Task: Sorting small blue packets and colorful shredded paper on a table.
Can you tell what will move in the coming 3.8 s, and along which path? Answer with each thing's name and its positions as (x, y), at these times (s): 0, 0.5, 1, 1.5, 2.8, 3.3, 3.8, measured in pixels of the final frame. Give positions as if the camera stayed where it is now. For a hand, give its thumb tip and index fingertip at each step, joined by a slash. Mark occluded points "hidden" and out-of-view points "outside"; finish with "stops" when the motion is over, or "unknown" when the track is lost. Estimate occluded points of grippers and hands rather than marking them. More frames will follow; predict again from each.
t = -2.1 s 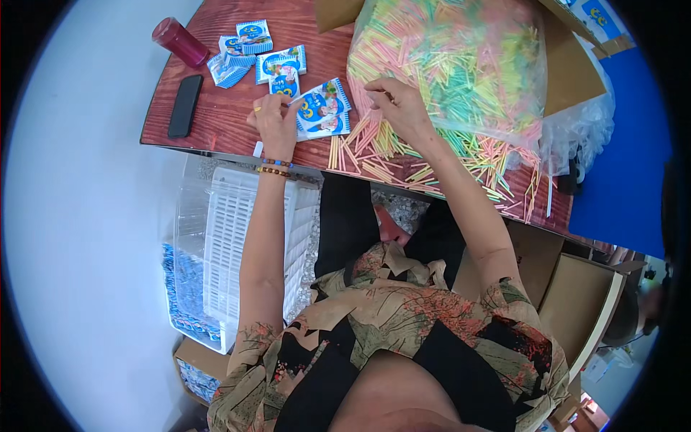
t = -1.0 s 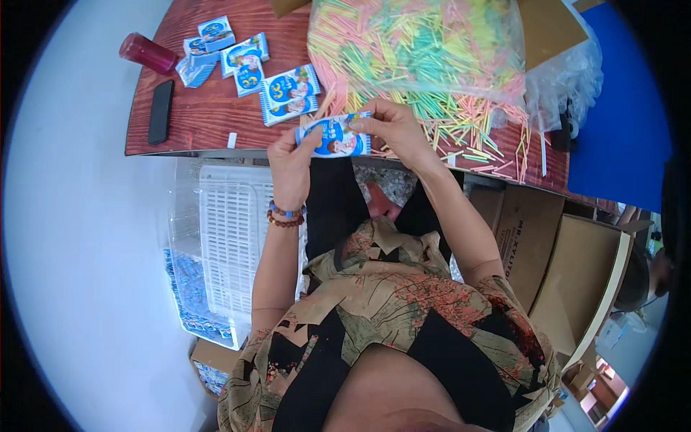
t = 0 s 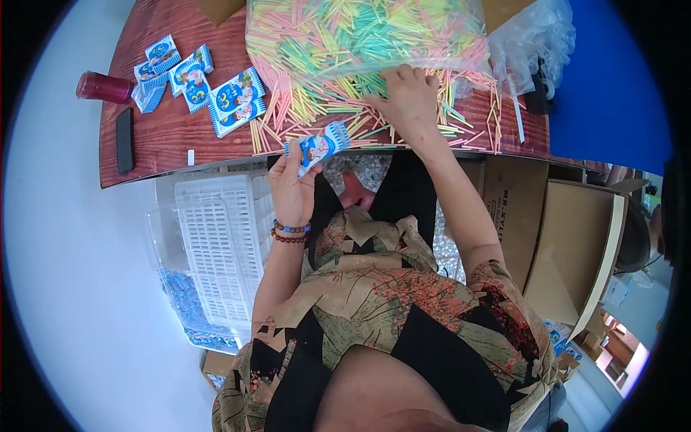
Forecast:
blue and white candy packet: (318, 147) (317, 148) (319, 148) (318, 147) (316, 146) (315, 146) (329, 117)
bunch of green and yellow candy sticks: hidden hidden hidden hidden (393, 75) (392, 84) (406, 68)
left hand: (290, 147)/(304, 146) (291, 148)/(302, 145) (295, 148)/(304, 146) (295, 146)/(305, 145) (296, 148)/(303, 142) (295, 148)/(303, 141) (304, 122)/(317, 121)
right hand: (376, 94)/(388, 76) (379, 96)/(382, 82) (392, 85)/(393, 78) (387, 91)/(384, 84) (384, 81)/(384, 74) (379, 89)/(378, 82) (412, 60)/(398, 54)

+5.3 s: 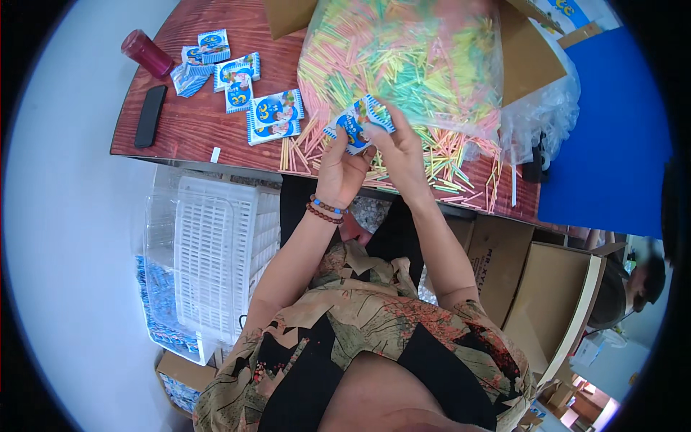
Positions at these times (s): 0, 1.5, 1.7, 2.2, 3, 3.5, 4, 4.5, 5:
blue and white candy packet: (360, 123) (234, 96) stops
blue and white candy packet: (275, 111) (275, 111) (275, 109) (285, 117) (322, 155) (341, 180) stops
left hand: (339, 128)/(353, 118) (264, 124)/(250, 122) (260, 122)/(249, 122) (276, 114)/(275, 113) (306, 152)/(309, 145) (316, 168)/(328, 171) stops
right hand: (378, 124)/(377, 100) (264, 84)/(272, 75) (285, 99)/(290, 88) (307, 107)/(308, 106) (337, 151)/(336, 149) (359, 174)/(355, 179) (411, 138)/(419, 125) (421, 136)/(416, 126) (428, 138)/(425, 122)

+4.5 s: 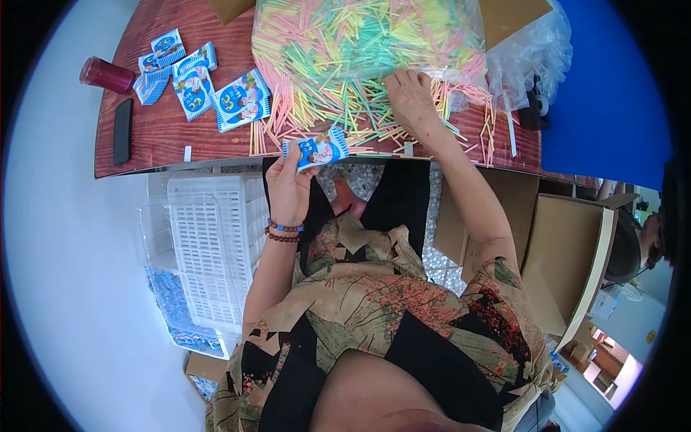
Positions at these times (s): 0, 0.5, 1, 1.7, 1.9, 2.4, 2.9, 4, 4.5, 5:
blue and white candy packet: (317, 150) (316, 149) (315, 150) (313, 147) (316, 145) (327, 122) (332, 109) (323, 88) (285, 79) (232, 102)
bunch of green and yellow candy sticks: hidden hidden hidden (396, 78) (381, 89) (407, 72) (380, 75) (348, 67) hidden hidden
left hand: (291, 146)/(303, 149) (290, 147)/(301, 147) (291, 148)/(301, 147) (289, 146)/(299, 146) (289, 145)/(299, 144) (300, 121)/(314, 120) (306, 107)/(324, 108) (301, 97)/(318, 83) (272, 91)/(287, 73) (242, 106)/(240, 94)
right hand: (398, 93)/(391, 84) (405, 94)/(399, 78) (394, 101)/(391, 93) (381, 84)/(376, 76) (371, 93)/(371, 88) (406, 60)/(390, 60) (381, 64)/(372, 62) (362, 57)/(341, 36) (328, 56)/(323, 56) (250, 91)/(250, 86)

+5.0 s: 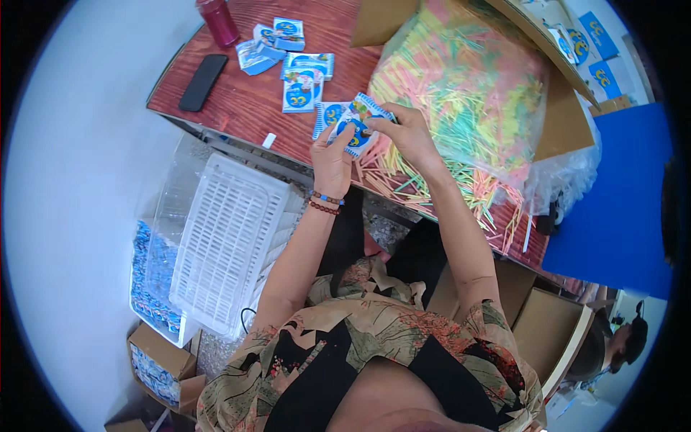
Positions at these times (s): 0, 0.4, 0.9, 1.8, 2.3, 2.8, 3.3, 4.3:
blue and white candy packet: (360, 123) (306, 85) (306, 84) (302, 98) stops
blue and white candy packet: (327, 117) (327, 117) (327, 117) (361, 128) (386, 179) (391, 189) (390, 191) (385, 202)
left hand: (348, 128)/(348, 117) (291, 109)/(270, 96) (309, 103)/(283, 86) (339, 127)/(331, 126) (376, 173)/(378, 169) (375, 179)/(383, 179) (376, 183)/(381, 184) (370, 190)/(375, 189)
right hand: (368, 121)/(365, 116) (304, 82)/(314, 71) (331, 78)/(339, 75) (383, 122)/(382, 120) (400, 178)/(400, 174) (405, 189)/(403, 192) (406, 191)/(411, 202) (399, 201)/(396, 198)

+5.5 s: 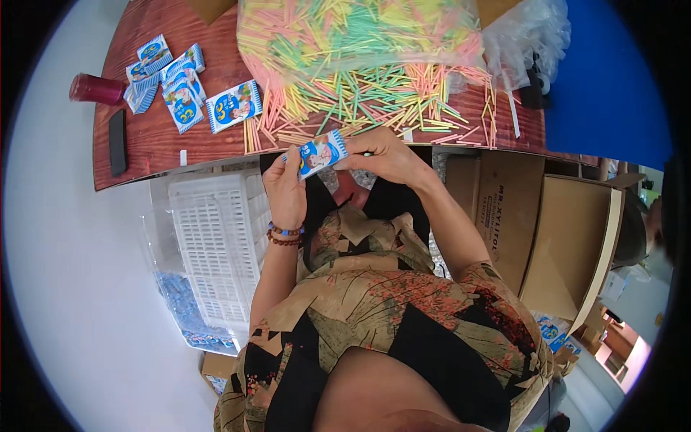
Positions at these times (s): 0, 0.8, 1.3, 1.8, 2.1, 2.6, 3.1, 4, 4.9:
blue and white candy packet: (317, 153) (318, 152) (312, 154) (312, 153) (311, 151) (312, 144) (300, 146) (252, 134) (182, 105)
bunch of pink and yellow candy sticks: hidden hidden hidden (410, 73) (374, 91) (369, 89) (335, 106) hidden hidden
left hand: (289, 150)/(302, 150) (290, 150)/(300, 149) (288, 153)/(298, 153) (287, 153)/(297, 151) (285, 150)/(297, 150) (283, 147)/(298, 143) (272, 145)/(286, 139) (242, 138)/(245, 120) (185, 122)/(164, 120)
right hand: (342, 165)/(334, 154) (402, 66)/(417, 58) (400, 75)/(407, 63) (397, 71)/(390, 70) (368, 91)/(370, 85) (375, 73)/(350, 78) (330, 97)/(319, 94) (260, 121)/(258, 76) (190, 88)/(191, 81)

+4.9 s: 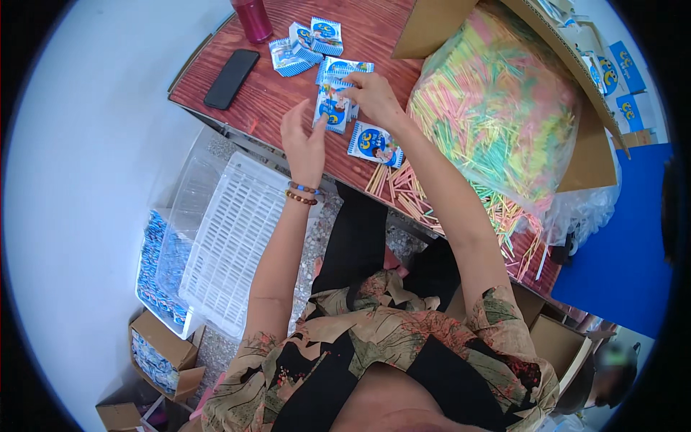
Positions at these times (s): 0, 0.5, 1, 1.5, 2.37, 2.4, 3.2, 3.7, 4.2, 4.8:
blue and white candy packet: (376, 144) (376, 144) (376, 140) (381, 142) (417, 214) (418, 214) (426, 220) (418, 218) stops
left hand: (323, 119)/(305, 101) (359, 137)/(346, 123) (357, 136)/(343, 131) (354, 137)/(356, 138) (401, 201)/(407, 199) (400, 201)/(406, 200) (401, 203)/(411, 207) (396, 202)/(405, 208) stops
right hand: (343, 94)/(344, 88) (383, 141)/(391, 125) (386, 130)/(390, 127) (396, 132)/(398, 128) (428, 209)/(426, 214) (428, 210)/(427, 214) (428, 243)/(429, 227) (487, 221)/(494, 206) (490, 212)/(494, 201) (466, 195)/(470, 185)

